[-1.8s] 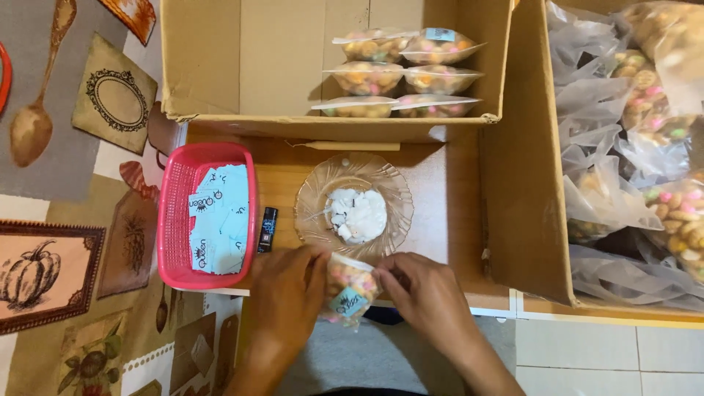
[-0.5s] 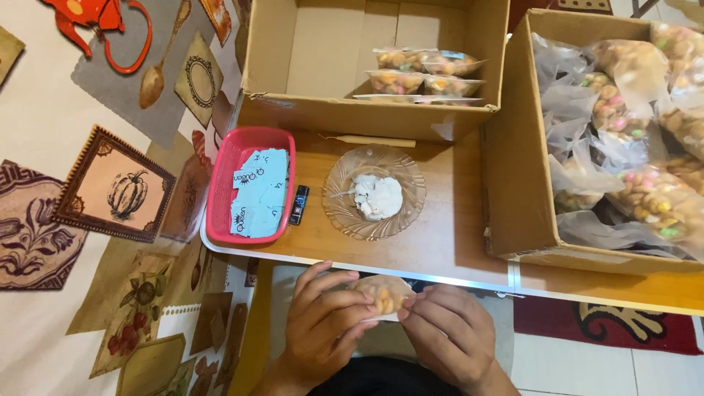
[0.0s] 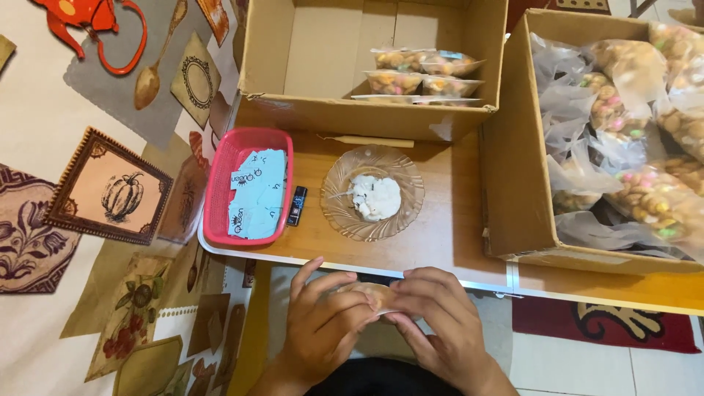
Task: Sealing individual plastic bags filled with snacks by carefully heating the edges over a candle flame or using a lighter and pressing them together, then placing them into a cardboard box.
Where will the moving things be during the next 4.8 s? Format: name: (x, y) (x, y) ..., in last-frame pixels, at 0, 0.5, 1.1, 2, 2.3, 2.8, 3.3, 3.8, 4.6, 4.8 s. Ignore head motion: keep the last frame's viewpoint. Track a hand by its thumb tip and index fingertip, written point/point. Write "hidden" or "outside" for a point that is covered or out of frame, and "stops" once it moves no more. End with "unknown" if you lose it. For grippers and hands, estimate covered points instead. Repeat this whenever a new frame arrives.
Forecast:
clear snack bag with blue label: (374, 299) (369, 295) (360, 282) (350, 265) (345, 262) (339, 258) (322, 247) (301, 249) (282, 238) (284, 236)
black lighter: (297, 206) (297, 206) (297, 206) (297, 206) (297, 206) (297, 206) (297, 206) (297, 206) (295, 177) (295, 170)
left hand: (370, 307)/(371, 312) (368, 305)/(364, 310) (357, 291)/(355, 292) (349, 278)/(346, 276) (346, 274)/(343, 272) (338, 265)/(335, 263) (312, 251)/(312, 247) (282, 255)/(283, 253) (268, 243)/(262, 237) (267, 241)/(265, 236)
right hand: (389, 313)/(389, 303) (376, 310)/(373, 300) (366, 294)/(364, 285) (354, 278)/(353, 272) (351, 275)/(351, 268) (345, 265)/(344, 261) (333, 225)/(336, 217) (303, 191)/(309, 180) (309, 177)/(311, 179) (290, 176)/(312, 181)

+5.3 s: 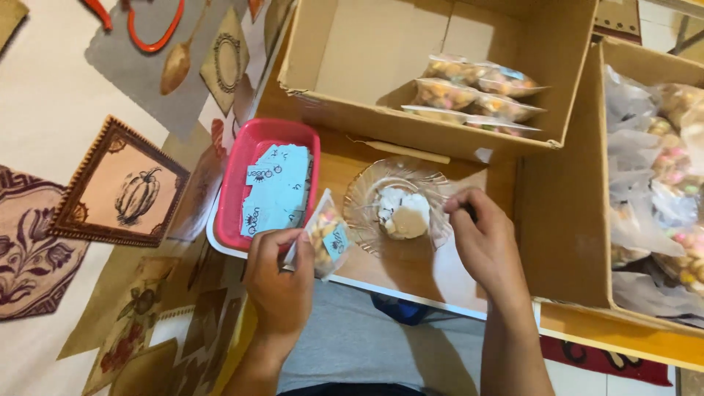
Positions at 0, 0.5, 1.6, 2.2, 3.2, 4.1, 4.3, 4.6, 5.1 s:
clear snack bag with blue label: (326, 239) (323, 230) (322, 231) (328, 233) (372, 249) (419, 77) (395, 39) (385, 96) (374, 106)
black lighter: (468, 210) (475, 237) hidden hidden (468, 230) (564, 42) (493, 4) (475, 26) (452, 54)
glass plate with white wax lump: (398, 209) (402, 209) (413, 227) stops
left hand: (301, 237)/(302, 233) (305, 235)/(304, 229) (293, 231)/(294, 229) (296, 225)/(287, 216) (351, 241)/(359, 231) (397, 42)/(404, 33) (376, 5)/(375, 5) (357, 75)/(363, 70) (343, 88)/(348, 91)
right hand: (460, 211)/(447, 214) (451, 234)/(454, 220) (375, 167)/(364, 159) (366, 158)/(364, 167) (405, 254)/(397, 224) (478, 40)/(490, 49) (441, 12)/(448, 18) (423, 78)/(424, 74) (410, 99)/(411, 103)

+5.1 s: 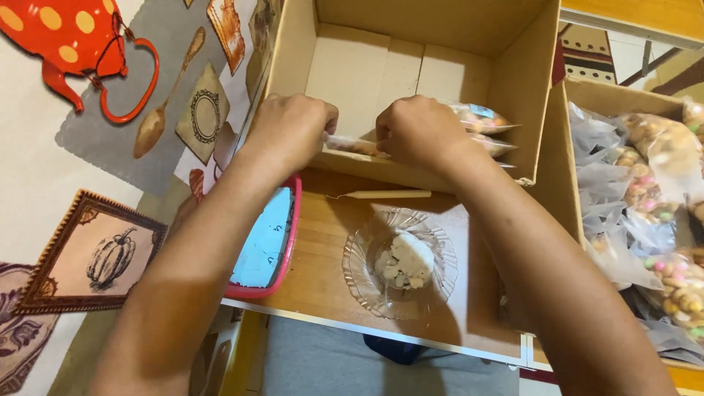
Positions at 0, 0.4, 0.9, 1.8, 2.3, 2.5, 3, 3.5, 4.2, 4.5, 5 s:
black lighter: (410, 112) (399, 128) (447, 243) (480, 308) (504, 356) (475, 354) (420, 350) (416, 364) (390, 341) (380, 323) (390, 296)
white taper candle: (388, 195) (388, 195) (390, 194) (369, 226) (524, 313) (497, 353) (504, 335) (461, 354) (435, 332) (435, 343) (426, 329)
left hand: (321, 133)/(326, 135) (310, 128)/(309, 125) (345, 209)/(353, 204) (323, 244)/(346, 224) (385, 358)/(400, 361) (448, 387)/(442, 361) (421, 373)/(420, 369) (405, 367)/(414, 373) (380, 336)/(401, 357) (371, 319)/(380, 345) (384, 295)/(385, 318)
right hand: (385, 141)/(387, 144) (380, 137)/(382, 133) (427, 244)/(413, 224) (385, 234)/(391, 195) (526, 307)/(499, 322) (510, 340)/(481, 359) (467, 338)/(454, 335) (417, 377)/(415, 353) (424, 349)/(411, 329) (425, 356)/(413, 336) (424, 345)/(419, 322)

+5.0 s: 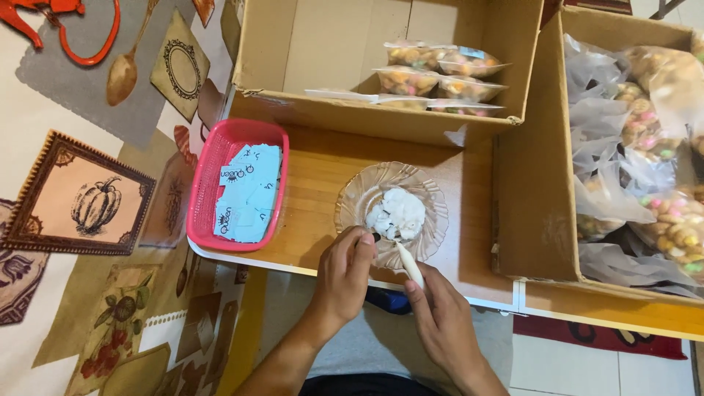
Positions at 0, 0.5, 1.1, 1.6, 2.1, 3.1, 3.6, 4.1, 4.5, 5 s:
black lighter: (374, 238) (377, 238) (377, 237) (380, 238) (381, 239) (380, 241) (380, 241) (354, 232) (366, 240) (351, 232)
white taper candle: (412, 271) (411, 267) (411, 266) (411, 266) (412, 266) (412, 266) (411, 266) (423, 269) (425, 278) (420, 274)
left hand: (367, 236)/(370, 260) (372, 236)/(372, 257) (369, 240)/(374, 255) (372, 242)/(373, 258) (375, 241)/(374, 257) (379, 242)/(378, 254) (380, 241)/(377, 255) (374, 240)/(368, 213) (398, 237)/(400, 232) (378, 227)/(380, 231)
right hand: (409, 284)/(407, 265) (406, 282)/(408, 262) (407, 283)/(407, 263) (407, 282)/(407, 263) (406, 281)/(406, 264) (406, 282)/(406, 263) (406, 281)/(407, 263) (421, 279)/(400, 266) (425, 286)/(396, 277) (422, 280)/(406, 290)

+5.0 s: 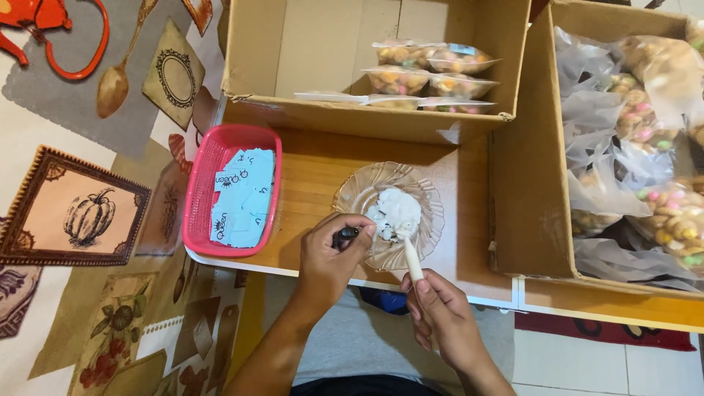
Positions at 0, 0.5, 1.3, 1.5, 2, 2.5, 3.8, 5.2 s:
black lighter: (345, 235) (371, 252) (380, 247) (380, 248) (379, 250) (379, 250) (374, 243) (374, 227)
white taper candle: (417, 275) (413, 270) (411, 268) (411, 268) (411, 267) (411, 267) (408, 265) (408, 247)
left hand: (373, 229)/(375, 234) (366, 250)/(372, 270) (377, 245)/(375, 265) (379, 248)/(376, 262) (384, 252)/(382, 252) (384, 253)/(379, 250) (380, 247)/(370, 244) (382, 229)/(364, 228)
right hand: (419, 281)/(403, 291) (411, 284)/(406, 266) (412, 283)/(409, 265) (412, 284)/(409, 263) (412, 283)/(408, 264) (411, 282)/(408, 263) (407, 282)/(408, 261) (413, 267)/(415, 245)

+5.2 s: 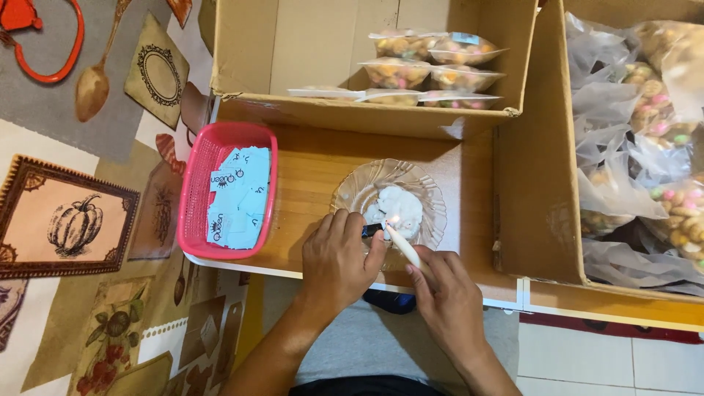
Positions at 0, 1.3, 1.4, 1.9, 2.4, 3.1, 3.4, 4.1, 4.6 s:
black lighter: (372, 230) (368, 230) (366, 231) (361, 228) (367, 227) (358, 230) (359, 230) (342, 255) (335, 276)
white taper candle: (407, 250) (409, 249) (409, 249) (418, 247) (420, 250) (427, 243) (432, 241) (438, 232) (434, 230)
thin wax-coated wick piece: hidden hidden hidden hidden hidden (384, 224) (382, 218) (387, 241) (371, 240)
left hand: (380, 232)/(361, 231) (381, 235)/(360, 230) (378, 234)/(359, 228) (380, 232)/(380, 211) (394, 232)/(392, 211) (373, 233)/(378, 229) (367, 234)/(372, 228) (376, 250)/(376, 250) (371, 271)/(373, 268)
right hand: (412, 270)/(415, 247) (413, 269)/(416, 247) (413, 268)/(418, 246) (420, 266)/(415, 246) (420, 269)/(414, 248) (427, 258)/(421, 249) (433, 252)/(430, 245) (439, 247)/(438, 233) (437, 248)/(441, 233)

